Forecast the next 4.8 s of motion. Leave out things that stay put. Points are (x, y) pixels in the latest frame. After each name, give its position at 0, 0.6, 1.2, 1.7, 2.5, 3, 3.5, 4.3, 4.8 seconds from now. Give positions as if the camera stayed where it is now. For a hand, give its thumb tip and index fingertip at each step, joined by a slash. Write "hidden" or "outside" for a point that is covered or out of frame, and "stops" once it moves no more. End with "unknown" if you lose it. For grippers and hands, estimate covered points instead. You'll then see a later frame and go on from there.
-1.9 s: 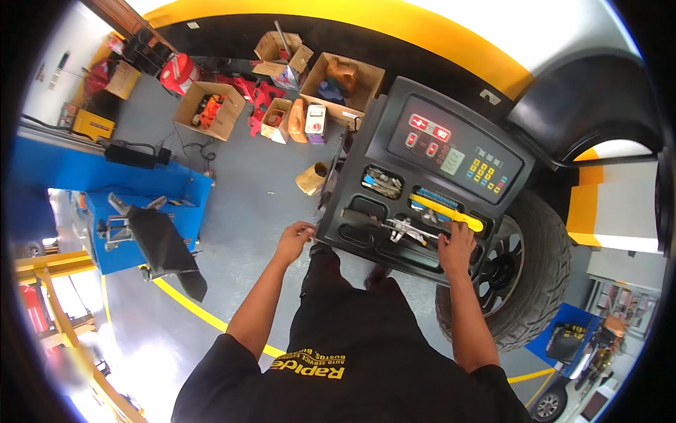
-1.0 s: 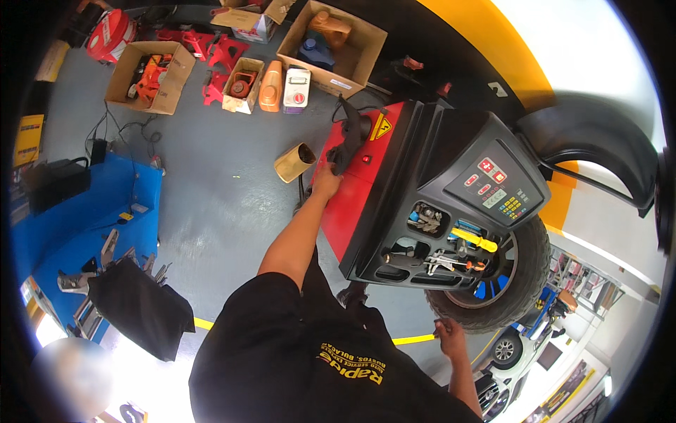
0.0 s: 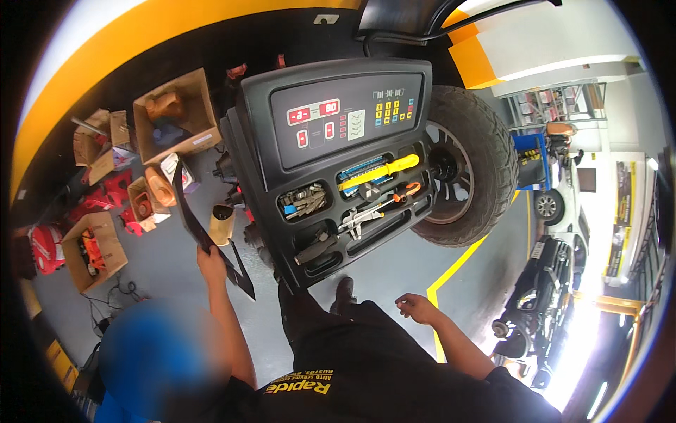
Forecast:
black rim width caliper: (204, 239) (363, 343) (518, 313) (520, 320) hidden hidden hidden hidden hidden
wheel balancer's sliding gauge arm with yellow scale: hidden (434, 179) (434, 179) (434, 179) (454, 208) (460, 203) (459, 204) (452, 186) (465, 194)
left hand: (212, 246)/(207, 240) (350, 369)/(359, 363) (509, 331)/(528, 323) (427, 228)/(421, 224) (453, 212)/(452, 203) (456, 208)/(459, 199) (456, 209)/(457, 199) (454, 189)/(448, 183) (465, 197)/(463, 191)
right hand: (397, 305)/(397, 305) (439, 289)/(416, 283) (542, 296)/(543, 275) (545, 303)/(536, 304) (521, 178)/(523, 172) (521, 177)/(522, 170) (513, 185)/(514, 176) (518, 178)/(522, 170) (522, 187)/(523, 179)

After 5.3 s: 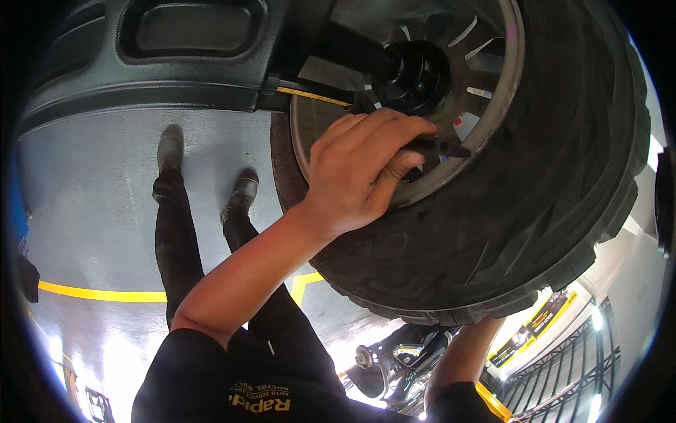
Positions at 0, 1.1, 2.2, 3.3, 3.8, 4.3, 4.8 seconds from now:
black rim width caliper: hidden hidden hidden (474, 228) (556, 197) (548, 185) (549, 187)
wheel balancer's sliding gauge arm with yellow scale: (433, 146) (454, 139) (456, 116) (326, 76) stops
left hand: (426, 157)/(424, 130) (434, 161)/(433, 132) (430, 141)/(429, 113) unknown

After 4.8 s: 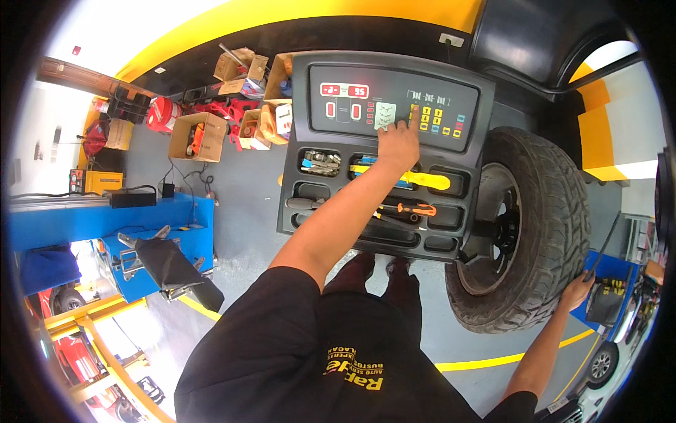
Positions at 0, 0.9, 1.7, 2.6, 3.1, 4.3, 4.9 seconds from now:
black rim width caliper: (591, 271) (589, 270) (589, 271) (605, 346) (552, 377) (500, 349) (491, 354)
left hand: (412, 144)/(411, 110) (405, 144)/(409, 115) (413, 148)/(411, 115) (438, 298)/(440, 288) (545, 324)/(543, 289) (477, 297)/(478, 291) (464, 306)/(465, 301)

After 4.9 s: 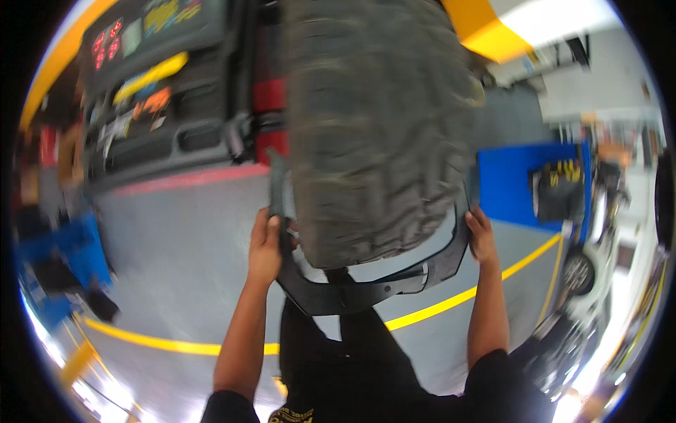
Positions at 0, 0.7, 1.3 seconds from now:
left hand: (276, 217)/(284, 211) (196, 229)/(211, 217) (189, 236)/(205, 225)
right hand: (468, 216)/(466, 210) (430, 218)/(429, 217) (432, 225)/(433, 224)

